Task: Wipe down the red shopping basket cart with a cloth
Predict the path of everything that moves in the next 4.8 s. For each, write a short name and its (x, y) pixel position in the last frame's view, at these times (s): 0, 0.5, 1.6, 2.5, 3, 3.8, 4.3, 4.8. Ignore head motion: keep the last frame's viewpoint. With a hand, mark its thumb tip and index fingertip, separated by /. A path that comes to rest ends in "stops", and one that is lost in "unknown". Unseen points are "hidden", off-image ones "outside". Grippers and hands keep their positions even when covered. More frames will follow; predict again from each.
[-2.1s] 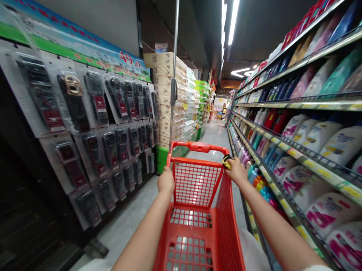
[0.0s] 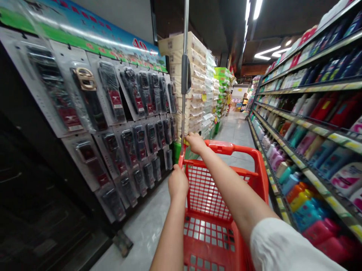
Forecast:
red shopping basket cart: (215, 215) (215, 219) (214, 220) (213, 216) (215, 221) (215, 222) (215, 220) (214, 216)
yellow and dark gray cloth: (188, 140) (190, 136) (184, 144) (250, 146) (230, 166) (201, 162) (248, 164) (232, 142)
right hand: (190, 143)/(185, 142) (191, 141)/(190, 143) (187, 148)/(181, 144) (256, 152)/(248, 153) (233, 168)/(229, 166) (198, 164)/(200, 156) (250, 171)/(240, 162) (234, 143)/(233, 139)

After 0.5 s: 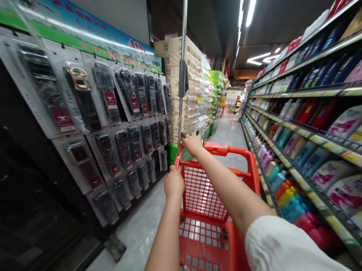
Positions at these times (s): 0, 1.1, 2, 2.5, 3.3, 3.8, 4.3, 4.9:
yellow and dark gray cloth: (186, 137) (180, 145) (242, 147) (224, 166) (196, 163) (240, 164) (225, 143) (178, 148)
right hand: (187, 143)/(185, 144) (182, 149)/(177, 145) (247, 153)/(240, 154) (226, 168)/(223, 166) (193, 164)/(196, 157) (242, 170)/(233, 162) (228, 144)/(226, 141) (180, 150)/(173, 143)

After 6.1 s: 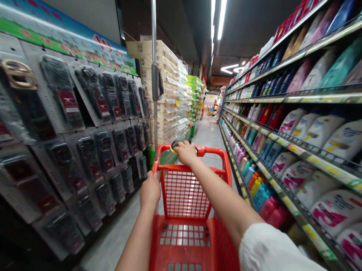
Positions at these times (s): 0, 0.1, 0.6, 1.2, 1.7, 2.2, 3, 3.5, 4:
red shopping basket cart: (188, 215) (188, 215) (189, 217) (189, 222) (186, 220) (184, 217) (185, 216) (188, 223) (189, 229)
yellow and dark gray cloth: (177, 147) (177, 147) (211, 145) (215, 163) (173, 165) (167, 163) (151, 134) (154, 163) (154, 190)
left hand: (156, 174)/(156, 177) (156, 174)/(156, 177) (154, 174)/(154, 177) (155, 174)/(155, 176) (151, 176)/(152, 179) (148, 179)/(146, 177) (152, 180)/(148, 171) (142, 176)/(154, 178) (132, 177)/(156, 178)
right hand: (179, 151)/(175, 150) (180, 153)/(172, 150) (215, 153)/(209, 155) (216, 170)/(211, 166) (175, 170)/(171, 168) (169, 166)/(161, 155) (149, 139)/(144, 127) (156, 167)/(148, 162) (152, 193)/(147, 184)

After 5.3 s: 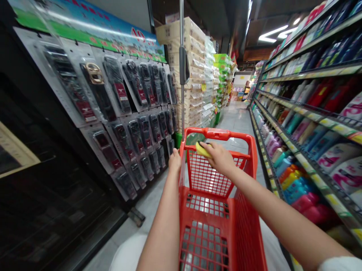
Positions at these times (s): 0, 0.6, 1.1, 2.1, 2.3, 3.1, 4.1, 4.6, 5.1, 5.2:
red shopping basket cart: hidden (210, 196) (209, 195) (209, 197) (210, 196) (208, 195) (205, 190) (206, 192) (208, 193) (209, 195)
yellow and dark gray cloth: (204, 149) (184, 148) (191, 156) (228, 150) (239, 146) (235, 169) (188, 126) (204, 127) (242, 153) (239, 162)
right hand: (206, 160)/(200, 148) (186, 151)/(184, 143) (194, 162)/(191, 151) (233, 154)/(225, 147) (241, 146)/(236, 143) (242, 171)/(239, 170) (188, 128)/(188, 126) (209, 131)/(203, 129) (248, 161)/(242, 159) (244, 166)/(238, 164)

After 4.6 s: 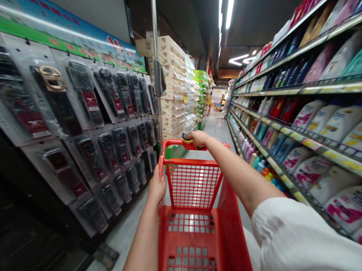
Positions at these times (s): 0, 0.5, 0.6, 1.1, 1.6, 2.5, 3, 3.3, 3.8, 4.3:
yellow and dark gray cloth: (188, 139) (227, 163) (224, 174) (187, 158) (211, 159) (194, 171) (190, 169) (174, 180) (215, 168) (195, 173)
left hand: (164, 178)/(162, 162) (165, 176)/(162, 161) (165, 176)/(163, 161) (165, 176)/(163, 162) (165, 176)/(163, 160) (166, 169)/(162, 159) stops
right hand: (194, 143)/(188, 141) (232, 171)/(227, 169) (230, 177)/(224, 175) (188, 164)/(186, 161) (209, 170)/(206, 156) (191, 182)/(186, 173) (178, 179)/(179, 168) (170, 192)/(165, 189) (206, 179)/(206, 170) (189, 181)/(191, 175)

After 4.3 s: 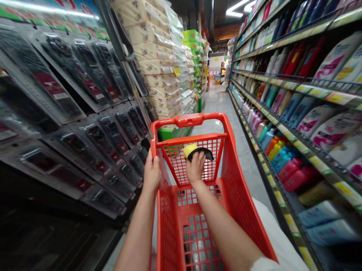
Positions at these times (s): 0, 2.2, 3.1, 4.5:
red shopping basket cart: (199, 190) (197, 198) (195, 195) (194, 197)
yellow and dark gray cloth: (196, 153) (180, 197) (184, 197) (195, 190)
right hand: (191, 162)/(193, 156) (175, 196)/(175, 187) (177, 215)/(172, 206) (197, 194)/(193, 192)

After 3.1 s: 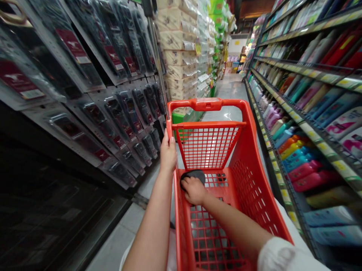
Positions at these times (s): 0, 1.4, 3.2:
yellow and dark gray cloth: (193, 178) (204, 174) (214, 189)
right hand: (185, 193)/(181, 185) (206, 178)/(201, 175) (209, 195)/(209, 190)

